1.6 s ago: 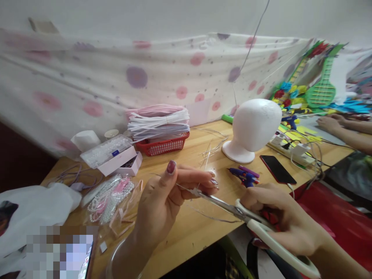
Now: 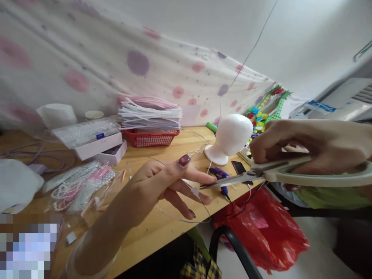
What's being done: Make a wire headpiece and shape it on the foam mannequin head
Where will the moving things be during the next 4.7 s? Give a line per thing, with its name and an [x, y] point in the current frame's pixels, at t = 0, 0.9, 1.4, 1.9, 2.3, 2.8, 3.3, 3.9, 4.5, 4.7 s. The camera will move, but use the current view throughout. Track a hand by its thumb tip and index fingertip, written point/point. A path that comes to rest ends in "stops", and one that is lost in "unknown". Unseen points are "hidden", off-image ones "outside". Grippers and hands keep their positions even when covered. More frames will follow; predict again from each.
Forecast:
white-handled scissors: [269, 174] [269, 178] [264, 178] [234, 140] [184, 172] [191, 174] stops
thin silver wire: [195, 194] [198, 208] [193, 202] [177, 160] [167, 142] [181, 151] [187, 152] [179, 155] [169, 154] [171, 155]
left hand: [181, 159]/[204, 181] [188, 165]/[217, 190] [187, 166]/[212, 188] [144, 126]/[169, 134] [139, 125]/[158, 128] [154, 135]/[170, 135] [164, 140]/[181, 137] [156, 132]/[171, 134] [169, 146]/[173, 142] [168, 147]/[169, 148]
right hand: [269, 152]/[266, 169] [265, 191]/[260, 182] [253, 189]/[253, 181] [221, 144]/[220, 149] [180, 173]/[180, 176] [174, 153]/[173, 156] [185, 148]/[180, 155] [195, 149]/[202, 170] [172, 165]/[166, 169] [175, 170]/[177, 182]

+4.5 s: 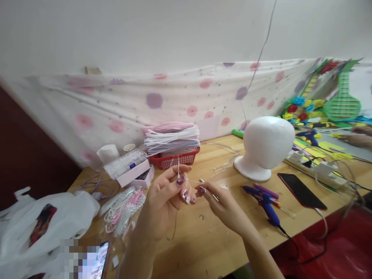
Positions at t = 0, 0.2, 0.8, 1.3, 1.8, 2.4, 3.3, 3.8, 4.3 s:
thin silver wire: [183, 180] [186, 180] [179, 146] [196, 167] [218, 154] [202, 176] [203, 217] [207, 216] [209, 218]
left hand: [174, 176]/[180, 170] [174, 177]/[179, 175] [148, 166]/[148, 165] [152, 165]/[142, 169] [158, 168]/[148, 171] [155, 166]/[153, 162] [154, 170]/[154, 168] [191, 220]/[194, 227] [196, 227]/[191, 233]
right hand: [191, 189]/[187, 193] [196, 195]/[202, 209] [219, 191]/[213, 198] [239, 205]/[229, 184] [265, 200]/[252, 206] [241, 211]/[236, 220] [212, 188]/[204, 196] [197, 205]/[198, 211] [209, 202]/[209, 210]

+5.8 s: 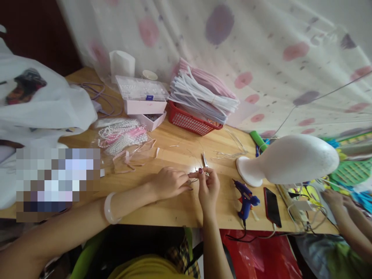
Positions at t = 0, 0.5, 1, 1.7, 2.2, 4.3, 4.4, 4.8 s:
thin silver wire: [194, 180] [193, 180] [192, 184] [209, 213] [216, 231] [307, 170] [309, 168] [294, 168]
left hand: [180, 188]/[177, 182] [181, 183]/[176, 183] [183, 184]/[175, 186] [188, 148]/[182, 160] [189, 157]/[186, 164] [291, 126]/[284, 122] [296, 127]/[290, 124] [299, 133]/[294, 135]
right hand: [192, 170]/[191, 173] [189, 172]/[188, 173] [180, 183]/[180, 191] [223, 206]/[216, 215] [223, 212]/[216, 224] [333, 170]/[310, 171] [333, 171]/[309, 172] [320, 168]/[307, 170]

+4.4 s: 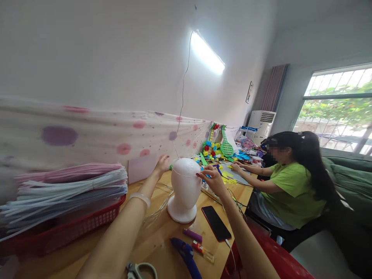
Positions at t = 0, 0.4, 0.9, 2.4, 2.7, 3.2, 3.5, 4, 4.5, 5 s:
thin silver wire: [186, 175] [183, 180] [185, 183] stops
left hand: [164, 157]/[163, 155] [171, 157]/[172, 157] [173, 159]/[174, 159] [167, 158]/[167, 158] [167, 159]/[167, 160] [169, 160]/[169, 161] [168, 159]/[170, 165] [165, 163]/[170, 165] [163, 167]/[166, 165] [163, 168]/[167, 168]
right hand: [188, 173]/[187, 178] [184, 175]/[185, 178] [190, 178]/[191, 182] [195, 168]/[195, 172] [194, 167]/[195, 170] [193, 167]/[192, 171] [193, 167]/[194, 173] [191, 169]/[195, 173] [192, 167]/[190, 167] [193, 167]/[189, 166]

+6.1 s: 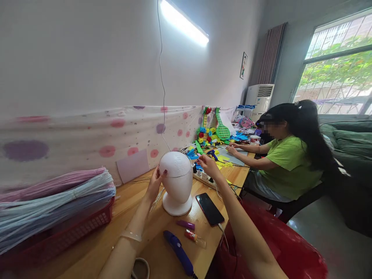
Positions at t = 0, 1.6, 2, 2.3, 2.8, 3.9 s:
thin silver wire: [177, 176] [181, 176] [175, 172] [176, 182] [164, 205] outside
left hand: [157, 169]/[156, 164] [166, 171]/[154, 160] [153, 153]/[149, 150] [140, 161]/[147, 167] [111, 177]/[118, 181] outside
right hand: [185, 159]/[185, 162] [184, 163]/[179, 158] [182, 152]/[181, 147] [179, 157]/[179, 153] [171, 176]/[173, 173] [93, 254]/[97, 263]

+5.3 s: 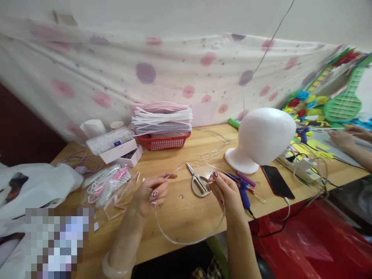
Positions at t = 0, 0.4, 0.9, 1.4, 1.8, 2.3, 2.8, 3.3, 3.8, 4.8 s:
thin silver wire: [189, 243] outside [236, 189] [264, 141] [265, 139] [266, 140] [271, 144] stops
left hand: [157, 180]/[163, 178] [176, 176]/[181, 184] [200, 135]/[211, 132] [239, 102]/[240, 106] [261, 104]/[253, 110] [253, 119]/[238, 112] [258, 136]/[239, 112] [256, 136]/[241, 113] [256, 134]/[236, 118] [257, 132]/[238, 119]
right hand: [204, 172]/[198, 181] [197, 177]/[195, 189] [261, 144]/[252, 136] [271, 107]/[271, 105] [276, 122]/[264, 119] [276, 128]/[264, 126] unknown

